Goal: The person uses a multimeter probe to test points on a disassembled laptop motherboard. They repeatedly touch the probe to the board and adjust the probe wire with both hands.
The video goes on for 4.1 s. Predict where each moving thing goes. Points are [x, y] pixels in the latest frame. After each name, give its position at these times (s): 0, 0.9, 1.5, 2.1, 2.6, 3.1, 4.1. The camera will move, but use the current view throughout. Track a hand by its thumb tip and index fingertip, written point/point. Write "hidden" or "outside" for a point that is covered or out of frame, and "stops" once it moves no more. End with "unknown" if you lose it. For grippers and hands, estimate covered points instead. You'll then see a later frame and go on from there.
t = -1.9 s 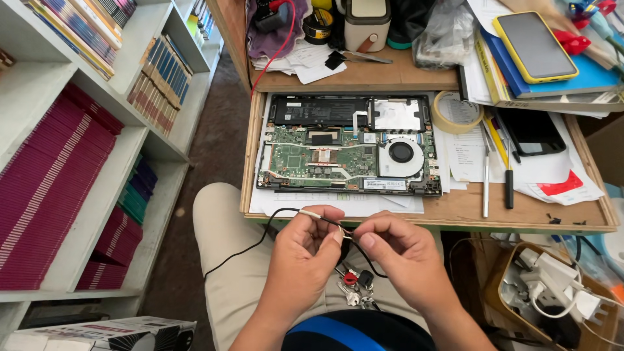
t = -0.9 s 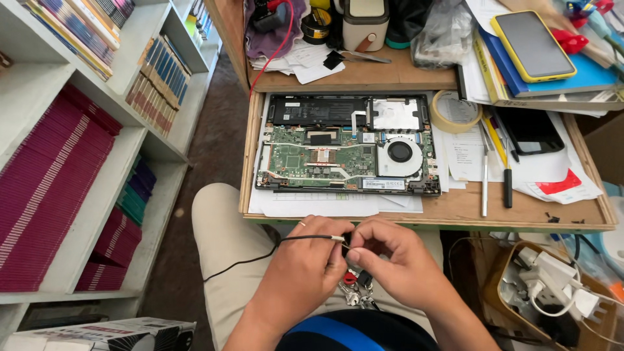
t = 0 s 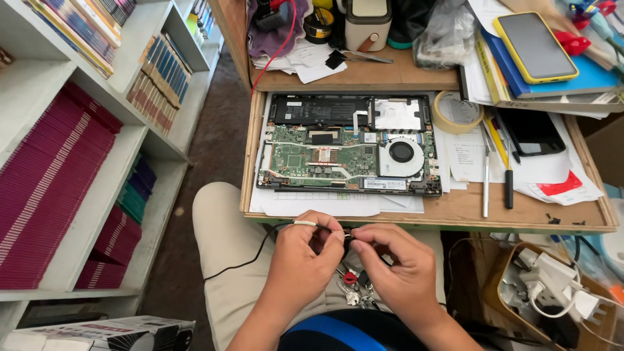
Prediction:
left hand: [339, 235]/[341, 241] [342, 240]/[347, 246] [341, 235]/[343, 235] [352, 237]/[347, 241] [345, 233]/[338, 238] [338, 241]/[343, 243] [339, 245]/[347, 250]
right hand: [355, 242]/[356, 238] [362, 243]/[357, 248] [357, 246]/[358, 242] [363, 242]/[358, 241] [357, 241]/[355, 232] [352, 243]/[351, 237] [357, 242]/[355, 252]

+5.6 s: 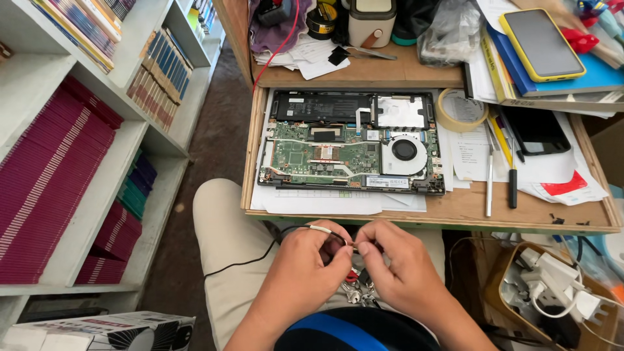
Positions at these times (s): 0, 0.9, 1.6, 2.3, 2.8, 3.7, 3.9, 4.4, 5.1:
black probe wire with white sleeve: [321, 229] [314, 226] [323, 230] [316, 226] [322, 230] [321, 229] [323, 227] [313, 219] [322, 228]
left hand: [347, 250]/[349, 252] [343, 244]/[347, 248] [348, 246]/[351, 255] [344, 239]/[349, 245] [345, 244]/[348, 251] [347, 243]/[352, 248] [346, 243]/[349, 250] [343, 228]/[342, 245] [344, 239]/[349, 247]
right hand: [365, 244]/[362, 251] [356, 244]/[354, 237] [361, 243]/[357, 248] [354, 243]/[353, 239] [360, 242]/[356, 249] [364, 242]/[360, 245] [361, 240]/[356, 254] [360, 242]/[358, 235] [361, 239]/[352, 244]

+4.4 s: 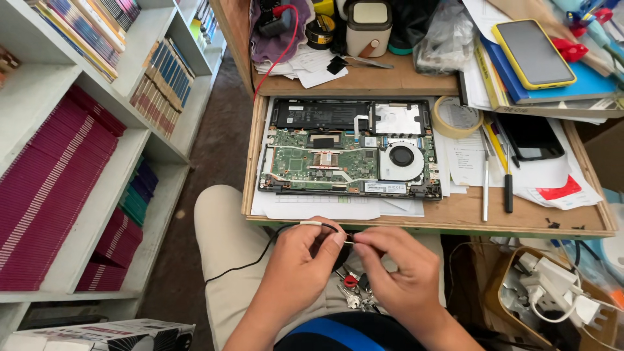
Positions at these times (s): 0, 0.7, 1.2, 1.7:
black probe wire with white sleeve: [312, 223] [321, 232] [318, 227] [321, 232]
left hand: [342, 232]/[341, 249] [343, 243]/[348, 251] [343, 239]/[346, 253] [345, 246]/[350, 255]
right hand: [359, 246]/[357, 239] [360, 243]/[351, 248] [354, 244]/[355, 240] [364, 245]/[360, 251]

